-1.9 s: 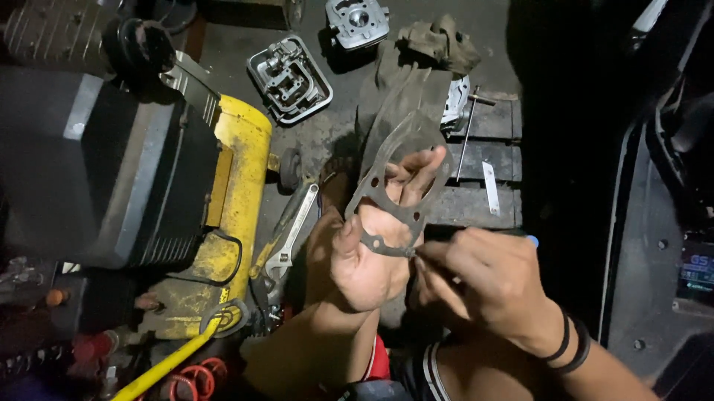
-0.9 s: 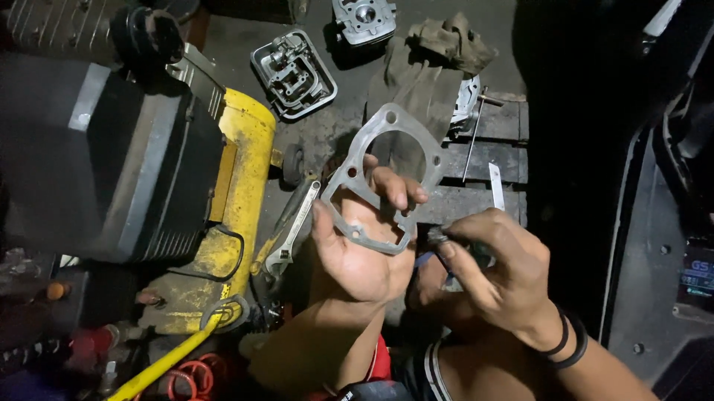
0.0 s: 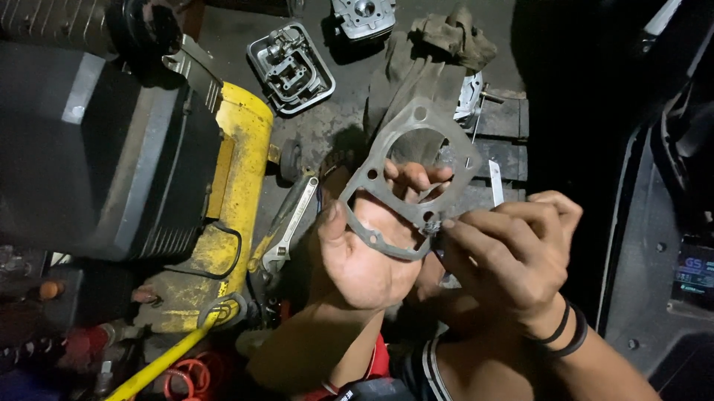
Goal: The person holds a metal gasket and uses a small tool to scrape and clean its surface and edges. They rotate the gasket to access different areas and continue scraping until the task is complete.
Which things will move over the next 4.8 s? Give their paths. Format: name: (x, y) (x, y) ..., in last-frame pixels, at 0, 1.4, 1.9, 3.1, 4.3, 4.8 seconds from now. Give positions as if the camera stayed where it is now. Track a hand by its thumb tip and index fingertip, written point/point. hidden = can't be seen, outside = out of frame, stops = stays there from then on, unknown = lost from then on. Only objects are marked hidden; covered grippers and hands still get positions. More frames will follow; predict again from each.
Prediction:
small dark abrasive scraper piece: (434, 224) (432, 229) (429, 242) (430, 242) stops
left hand: (338, 205)/(395, 171) (348, 218)/(403, 181) (347, 216)/(402, 185) (343, 215)/(402, 179) (351, 221)/(408, 185) (354, 220)/(410, 178)
right hand: (446, 227)/(448, 228) (439, 237)/(443, 220) (432, 256)/(433, 241) (419, 274)/(433, 248) (424, 282)/(441, 247) (432, 264)/(437, 244)

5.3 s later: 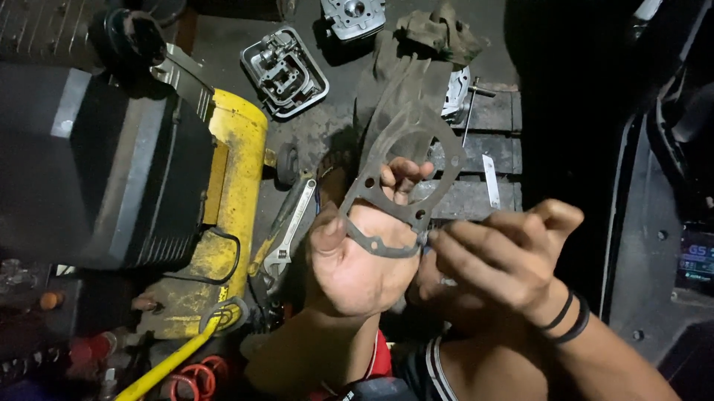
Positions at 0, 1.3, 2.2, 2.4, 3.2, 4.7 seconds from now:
small dark abrasive scraper piece: (425, 237) (428, 245) (419, 254) (423, 249) (427, 249) (450, 236)
right hand: (427, 257)/(431, 239) (423, 263)/(429, 247) (423, 263)/(421, 255) (427, 260)/(426, 251) (429, 265)/(430, 251) (460, 243)/(458, 233)

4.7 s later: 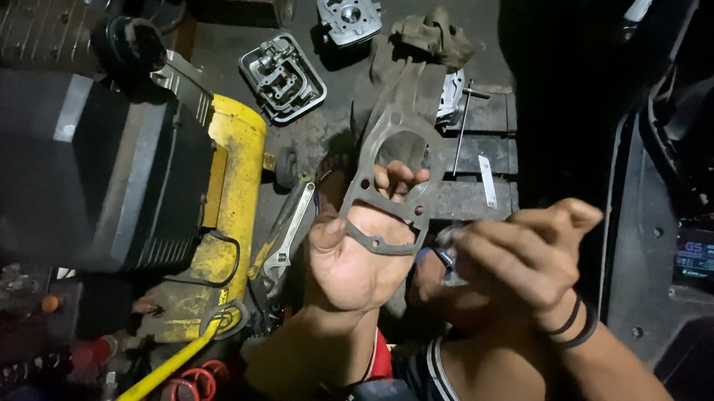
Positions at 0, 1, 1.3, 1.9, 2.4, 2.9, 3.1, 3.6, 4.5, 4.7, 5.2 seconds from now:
gray metal cylinder gasket: (394, 183) (388, 173) (385, 180) (382, 195) (367, 202) (369, 208) (374, 209) stops
small dark abrasive scraper piece: (446, 236) (482, 200) (450, 212) (461, 200) (450, 215) (437, 224) (428, 237) (431, 229) (450, 223) stops
left hand: (339, 224)/(386, 181) (346, 226)/(381, 169) (340, 216)/(371, 194) (365, 224)/(410, 171) (317, 230)/(401, 151) (330, 244)/(403, 151) (336, 243)/(399, 149) (341, 234)/(385, 156) (384, 242)/(382, 162) stops
right hand: (456, 242)/(453, 232) (487, 209)/(492, 195) (444, 231)/(450, 206) (454, 218)/(454, 201) (463, 226)/(474, 212) (446, 229)/(452, 221) (447, 240)/(442, 233) (442, 243)/(445, 229) (464, 231)/(464, 226) (461, 231)/(463, 227) (456, 241)/(456, 236)

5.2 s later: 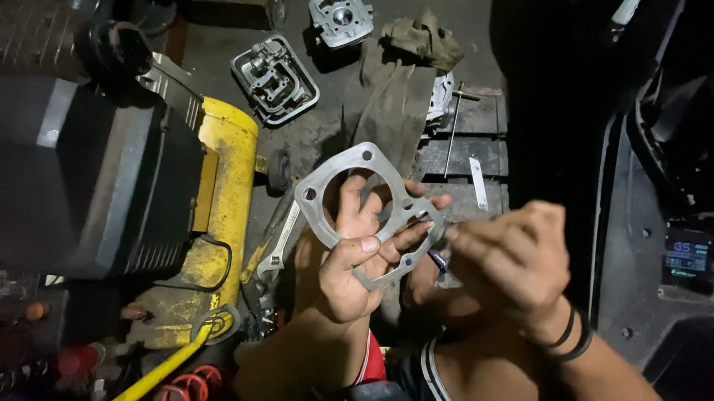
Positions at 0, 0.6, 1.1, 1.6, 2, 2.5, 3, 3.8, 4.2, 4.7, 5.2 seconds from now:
gray metal cylinder gasket: (368, 214) (368, 216) (369, 219) (369, 218) (368, 215) (365, 212) (363, 211) (364, 213) (364, 212) (363, 209) (404, 183)
small dark abrasive scraper piece: (441, 231) (442, 229) (443, 231) (441, 238) (438, 238) (437, 226) (426, 236) (423, 240) (423, 241) (428, 232) (544, 146)
left hand: (370, 247)/(376, 166) (369, 250)/(376, 167) (369, 254)/(378, 172) (369, 251)/(377, 169) (368, 249)/(378, 172) (365, 243)/(374, 170) (370, 242)/(375, 167) (378, 247)/(375, 167) (377, 245)/(375, 167) (372, 241)/(377, 161) (365, 173)/(421, 147)
right hand: (448, 243)/(447, 238) (451, 239)/(451, 233) (454, 241)/(450, 233) (452, 256)/(445, 239) (445, 249)/(441, 237) (453, 228)/(450, 230) (429, 276)/(433, 234) (423, 260)/(424, 237) (426, 259)/(424, 241) (437, 247)/(430, 234) (554, 156)/(563, 142)

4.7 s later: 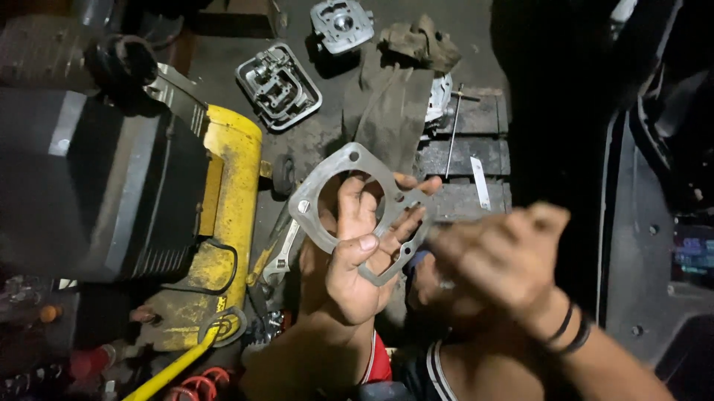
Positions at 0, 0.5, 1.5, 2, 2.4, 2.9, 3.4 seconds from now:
gray metal cylinder gasket: (363, 212) (402, 186) (550, 35) (483, 49) (424, 86) (446, 106) (397, 103)
small dark abrasive scraper piece: (427, 233) (540, 146) (658, 76) (539, 90) (517, 118) (472, 163) hidden
left hand: (372, 242)/(375, 165) (365, 177)/(419, 150) (505, 71)/(500, 71) (465, 74)/(448, 62) (409, 104)/(405, 97) (428, 121)/(427, 123) (388, 124)/(368, 116)
right hand: (436, 247)/(428, 235) (550, 156)/(559, 143) (614, 76)/(606, 86) (517, 102)/(521, 105) (520, 123)/(508, 124) (482, 165)/(481, 168) (485, 166)/(486, 163)

